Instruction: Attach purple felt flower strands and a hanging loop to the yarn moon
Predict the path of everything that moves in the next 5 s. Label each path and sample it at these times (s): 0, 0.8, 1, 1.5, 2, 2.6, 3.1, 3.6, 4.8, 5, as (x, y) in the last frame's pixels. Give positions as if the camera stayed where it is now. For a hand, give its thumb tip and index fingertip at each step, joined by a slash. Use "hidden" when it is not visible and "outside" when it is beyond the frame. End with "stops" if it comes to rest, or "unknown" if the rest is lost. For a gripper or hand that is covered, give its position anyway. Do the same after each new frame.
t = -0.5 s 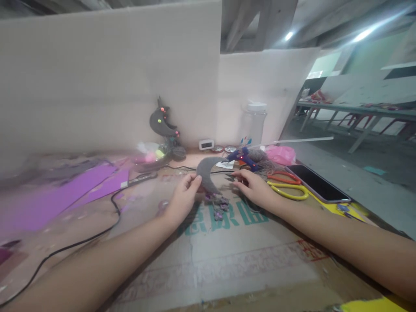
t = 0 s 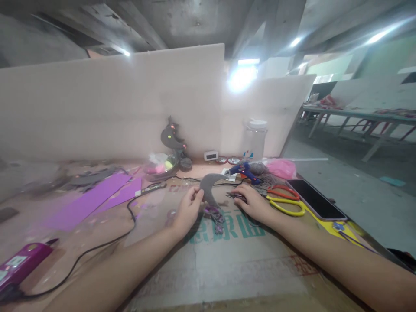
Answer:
grey yarn moon with purple flower strands: (207, 185) (204, 182) (196, 171) (207, 181) (197, 175) (221, 202) (207, 221) (206, 201) stops
left hand: (204, 190)/(205, 194) (200, 184)/(202, 190) (191, 173)/(196, 176) (202, 186)/(204, 190) (194, 176)/(196, 181) (209, 248)/(224, 237) (198, 207)/(203, 214) (201, 200)/(201, 189) (145, 171)/(147, 169) (155, 168)/(153, 169)
right hand: (235, 199)/(231, 194) (237, 195)/(234, 193) (241, 195)/(237, 193) (207, 215)/(202, 195) (215, 206)/(209, 195) (226, 195)/(232, 208) (211, 212)/(217, 220) (216, 194)/(217, 186) (230, 210)/(237, 213) (227, 209)/(235, 213)

